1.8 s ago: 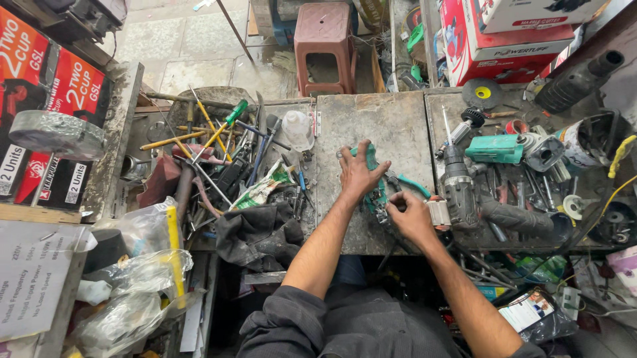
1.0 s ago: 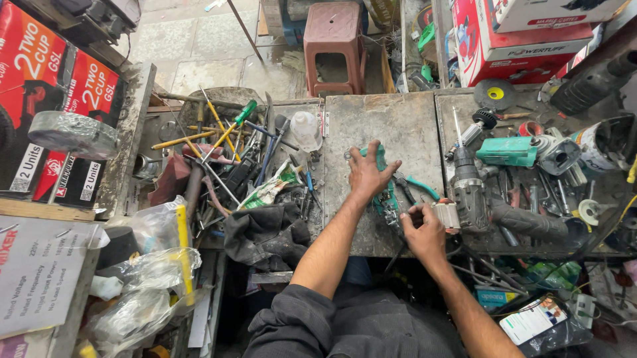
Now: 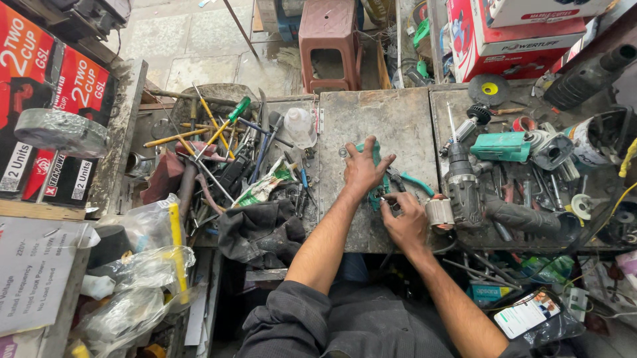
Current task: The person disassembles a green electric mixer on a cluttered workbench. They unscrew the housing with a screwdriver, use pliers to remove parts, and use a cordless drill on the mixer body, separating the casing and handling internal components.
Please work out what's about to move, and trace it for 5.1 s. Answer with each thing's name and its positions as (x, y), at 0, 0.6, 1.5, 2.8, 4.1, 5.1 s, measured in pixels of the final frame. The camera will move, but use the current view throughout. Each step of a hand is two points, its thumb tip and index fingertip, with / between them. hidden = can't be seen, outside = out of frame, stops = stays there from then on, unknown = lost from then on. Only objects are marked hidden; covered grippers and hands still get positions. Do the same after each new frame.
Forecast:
green motor housing: (376, 179) (374, 181) (376, 176) (374, 184) (369, 191) (374, 197)
black switch with power cord: (391, 207) (391, 212) (395, 205) (401, 208) (386, 222) (393, 221)
left hand: (394, 158)/(372, 136) (391, 165)/(368, 136) (378, 149)/(368, 138) (369, 148)/(364, 147) (374, 149)/(360, 158) (388, 147)/(374, 149)
right hand: (383, 203)/(386, 198) (384, 208)/(388, 203) (378, 206)/(394, 184) (395, 217)/(404, 196) (380, 231)/(382, 209) (380, 222)/(388, 206)

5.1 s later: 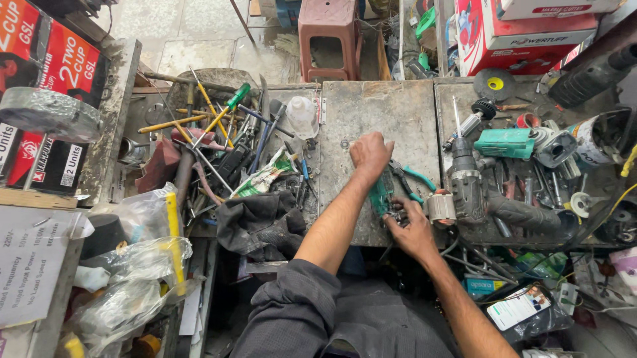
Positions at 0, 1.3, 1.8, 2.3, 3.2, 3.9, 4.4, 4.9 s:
green motor housing: (379, 191) (369, 182) (369, 181) (370, 182) (365, 178) (361, 179) stops
black switch with power cord: (398, 216) (386, 213) (382, 215) (385, 218) (377, 216) (373, 214) stops
left hand: (394, 142)/(380, 143) (377, 143)/(362, 152) (375, 141)/(361, 151) (376, 139)/(362, 150) (371, 137)/(357, 148) (369, 136)/(353, 149) (366, 147)/(338, 126) (364, 149)/(340, 128)
right hand: (386, 216)/(393, 200) (376, 213)/(379, 202) (381, 199)/(390, 196) (377, 198)/(372, 207) (376, 190)/(368, 203) (365, 201)/(370, 198) (522, 187)/(525, 180) (487, 172)/(494, 167)

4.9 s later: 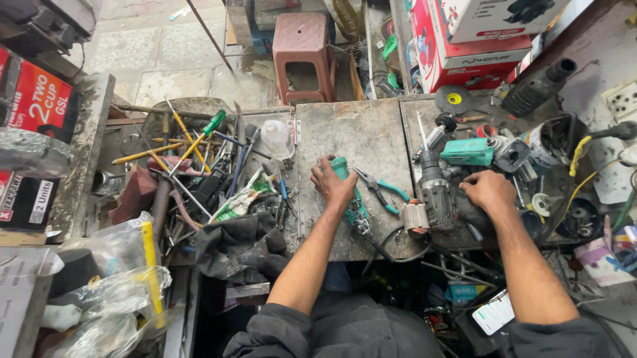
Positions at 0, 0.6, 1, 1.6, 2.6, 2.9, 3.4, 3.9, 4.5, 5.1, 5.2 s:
green motor housing: (351, 199) (369, 193) (373, 193) (342, 166) (326, 191) (319, 191) (308, 187) stops
green-handled yellow screwdriver: (203, 135) (203, 135) (203, 135) (203, 135) (321, 84) (415, 212) (389, 197) (387, 186) stops
black switch with power cord: (364, 229) (381, 223) (385, 223) hidden (341, 231) (333, 227) (323, 225) (323, 229) (319, 229) stops
left hand: (354, 173)/(331, 157) (370, 170)/(349, 155) (375, 169)/(353, 156) (361, 169)/(339, 154) (329, 166)/(306, 152) (322, 159)/(299, 146) (311, 160)/(286, 145) (314, 161)/(290, 145) stops
right hand: (461, 186)/(466, 182) (472, 178)/(480, 176) (402, 173)/(402, 165) (198, 156)/(191, 152) (296, 81)/(285, 65) (368, 214)/(375, 205) (343, 208)/(355, 205) (334, 205)/(351, 204) (332, 206)/(352, 206) (334, 207)/(350, 201) (335, 206)/(353, 200)

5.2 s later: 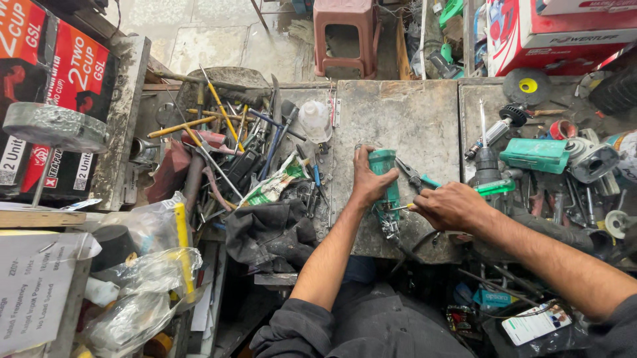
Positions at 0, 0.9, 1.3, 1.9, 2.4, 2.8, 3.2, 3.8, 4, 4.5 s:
green motor housing: (386, 185) (383, 186) (381, 181) (374, 178) (374, 177) (362, 163) (363, 174) (368, 178) (368, 180) (373, 187)
green-handled yellow screwdriver: (456, 197) (443, 183) (440, 184) (440, 161) (432, 160) stops
black switch with power cord: (390, 228) (383, 231) (382, 228) (392, 221) (399, 217) (411, 219) (394, 215) (393, 235) (392, 241) (394, 253)
left hand: (396, 170)/(375, 152) (397, 172)/(379, 149) (393, 169)/(377, 150) (378, 156)/(354, 145) (375, 152)/(352, 143) (361, 141)/(341, 131) (365, 152)/(344, 137) (367, 157)/(354, 146) (366, 159)/(360, 150) (372, 161)/(370, 160)
right hand: (413, 211)/(428, 207) (410, 208)/(418, 200) (406, 208)/(413, 200) (423, 150)/(415, 138) (383, 213)/(393, 206) (391, 219)/(415, 203) (378, 220)/(407, 195) (387, 248)/(399, 219) (385, 255)/(396, 224) (386, 261)/(400, 231)

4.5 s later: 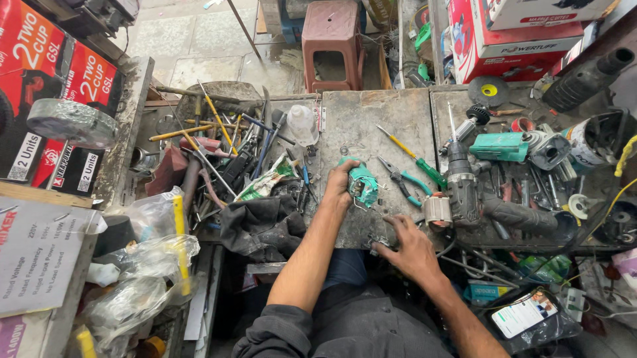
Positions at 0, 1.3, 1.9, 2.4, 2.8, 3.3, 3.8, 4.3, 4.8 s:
green motor housing: (361, 183) (369, 189) (364, 181) (358, 177) (358, 172) (360, 161) stops
grey cordless drill: (470, 196) (470, 196) (470, 196) (470, 196) (467, 191) (462, 267) (435, 268) (422, 273) (414, 280)
left hand: (359, 158)/(358, 159) (376, 169)/(353, 154) (363, 163)/(341, 172) (361, 160)/(347, 163) (363, 155)/(344, 161) (364, 144)/(340, 145) (363, 144)/(339, 145) (363, 146)/(342, 144) (362, 148)/(349, 144)
right hand: (376, 246)/(387, 218) (370, 214)/(383, 189) (361, 209)/(381, 176) (496, 233)/(487, 193) (486, 207)/(479, 174) (439, 292)/(446, 274) (418, 293)/(436, 255) (413, 297)/(432, 251) (410, 305)/(425, 255)

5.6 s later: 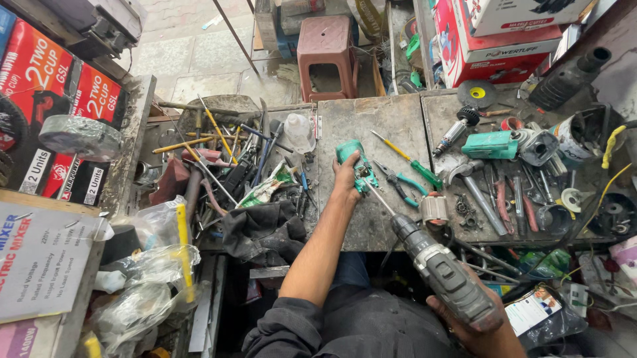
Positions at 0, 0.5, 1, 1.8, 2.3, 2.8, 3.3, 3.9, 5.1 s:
green motor housing: (357, 166) (356, 171) (355, 179) (377, 164) (367, 176) (367, 168) (357, 184) (351, 175) (357, 181)
grey cordless drill: (450, 278) (476, 259) (463, 214) (457, 188) stops
teal-handled pliers: (399, 182) (399, 182) (399, 182) (399, 182) (399, 182) (399, 182) (399, 182) (395, 183) (380, 236)
left hand: (358, 151)/(340, 151) (355, 156)/(347, 157) (360, 169)/(356, 164) (374, 187)/(367, 157) (348, 187)/(359, 165) (376, 181)/(363, 159) (361, 170)/(361, 174) (350, 154)/(358, 162) (359, 166)/(350, 169)
right hand: (430, 302)/(440, 267) (452, 278)/(459, 264) (456, 240)/(479, 201) (479, 195)/(469, 168) (476, 198)/(469, 169) (478, 197)/(469, 168) (476, 208)/(473, 175) (396, 196)/(408, 187) (381, 254)/(372, 245)

